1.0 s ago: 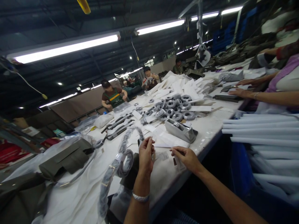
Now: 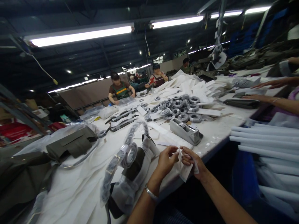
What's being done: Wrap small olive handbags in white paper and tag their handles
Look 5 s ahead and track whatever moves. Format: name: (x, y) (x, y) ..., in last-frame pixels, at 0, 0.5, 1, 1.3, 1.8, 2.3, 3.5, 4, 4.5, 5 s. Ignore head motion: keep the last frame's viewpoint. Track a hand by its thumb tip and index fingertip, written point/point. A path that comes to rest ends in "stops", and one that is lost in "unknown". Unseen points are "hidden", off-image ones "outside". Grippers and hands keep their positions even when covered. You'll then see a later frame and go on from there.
brown hang tag with string and white sleeve: (180, 161) (174, 158) (173, 156) (171, 160) (172, 157) (166, 147) (162, 166) (163, 190) (168, 196) (165, 199)
small hang tag in clear sleeve: (187, 170) (188, 172) (188, 176) (188, 172) (181, 157) (176, 145) stops
left hand: (178, 153)/(180, 149) (173, 149)/(173, 147) (170, 146)/(169, 143) (171, 148)/(171, 142) (169, 144)/(168, 144) (160, 135)/(159, 136) (154, 154)/(156, 154) (155, 166)/(163, 167) (168, 181)/(171, 184) (158, 184)/(161, 183)
right hand: (183, 148)/(179, 150) (181, 149)/(179, 148) (176, 152)/(175, 154) (176, 152)/(175, 151) (177, 153)/(174, 151) (175, 138)/(174, 131) (163, 158)/(162, 156) (167, 157)/(168, 157) (171, 175)/(170, 171) (169, 194)/(167, 182)

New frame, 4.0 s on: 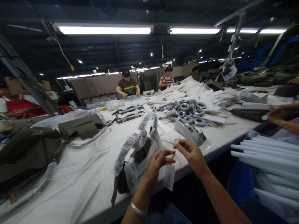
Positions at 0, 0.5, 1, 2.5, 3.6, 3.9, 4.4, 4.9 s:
brown hang tag with string and white sleeve: (170, 171) (174, 176) (170, 180) (171, 181) (184, 184) (180, 188) (172, 197) (170, 193)
left hand: (165, 151)/(171, 154) (177, 162)/(178, 167) (167, 164)/(169, 165) (166, 167)/(168, 175) (168, 173)/(173, 180) (166, 169)/(169, 176) (170, 172)/(176, 178) (125, 175)/(133, 177)
right hand: (176, 145)/(176, 146) (178, 161)/(176, 158) (172, 178)/(171, 169) (176, 179)/(172, 178) (182, 174)/(178, 170) (182, 176)/(177, 172) (173, 188)/(165, 173) (154, 171)/(152, 173)

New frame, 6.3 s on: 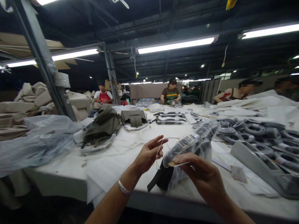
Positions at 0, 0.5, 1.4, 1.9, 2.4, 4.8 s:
brown hang tag with string and white sleeve: (177, 164) (167, 156) (169, 182) (166, 176) (165, 172) hidden
paper-wrapped olive handbag with coiled strap: (189, 156) (189, 156) (181, 159) (178, 158) (182, 160) (173, 112)
left hand: (163, 147)/(162, 136) (172, 158)/(170, 136) (168, 193)/(176, 188) (158, 148)/(159, 141) (165, 149)/(167, 145) (146, 126)/(144, 126)
right hand: (180, 164)/(178, 163) (167, 151)/(161, 134) (168, 150)/(161, 145) (178, 147)/(171, 144) (174, 137)/(166, 131) unknown

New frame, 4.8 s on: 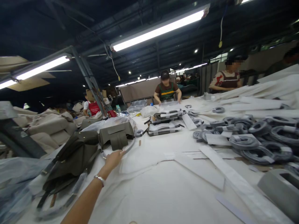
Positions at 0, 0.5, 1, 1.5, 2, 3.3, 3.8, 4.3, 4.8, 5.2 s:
olive handbag with clasp flap: (117, 136) (115, 134) (136, 173) outside outside outside outside outside outside outside
white wrapping paper sheet: hidden hidden hidden hidden hidden hidden outside outside (74, 207) outside
left hand: (127, 151)/(126, 150) (120, 132)/(118, 129) (103, 95)/(108, 95) (162, 150)/(163, 141) outside/(125, 223) outside outside outside outside outside

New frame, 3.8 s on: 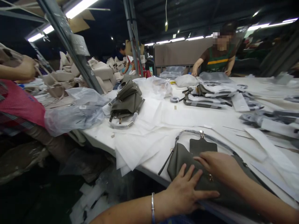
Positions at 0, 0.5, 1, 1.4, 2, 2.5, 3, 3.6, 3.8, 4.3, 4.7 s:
olive handbag with clasp flap: (213, 174) (209, 170) (214, 176) (201, 162) (204, 167) stops
white wrapping paper sheet: (140, 144) (140, 144) (178, 118) (201, 167) (207, 172) (204, 173) (208, 171) (208, 174) (208, 174) (209, 174) (208, 177)
left hand: (208, 206)/(220, 192) (206, 201)/(219, 191) (207, 204)/(220, 191) (202, 201)/(216, 189) (200, 203)/(213, 193) outside/(215, 205) (211, 186)/(213, 168) (212, 188)/(214, 169) (212, 187)/(213, 168) (214, 191)/(211, 172) (206, 190)/(212, 171)
right hand: (195, 159)/(201, 164) (155, 137)/(146, 133) (215, 112)/(204, 100) (227, 194)/(210, 174) (228, 198)/(212, 173) (230, 202)/(215, 179) (231, 204)/(217, 175) (229, 202)/(214, 178) (229, 201)/(213, 180) (226, 200)/(213, 176) (226, 202)/(218, 178)

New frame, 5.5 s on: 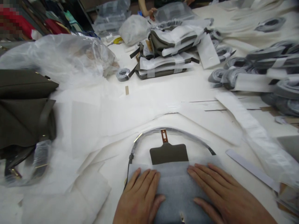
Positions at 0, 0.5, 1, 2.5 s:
olive handbag with clasp flap: (174, 190) (176, 195) (174, 193) (188, 221)
white wrapping paper sheet: (175, 194) (177, 205) (176, 200) outside
left hand: (164, 195)/(161, 175) (164, 200)/(158, 191) (169, 191)/(158, 181) outside/(186, 221)
right hand: (194, 198)/(188, 173) (201, 202)/(194, 186) (184, 182)/(191, 180) (188, 205)/(170, 192)

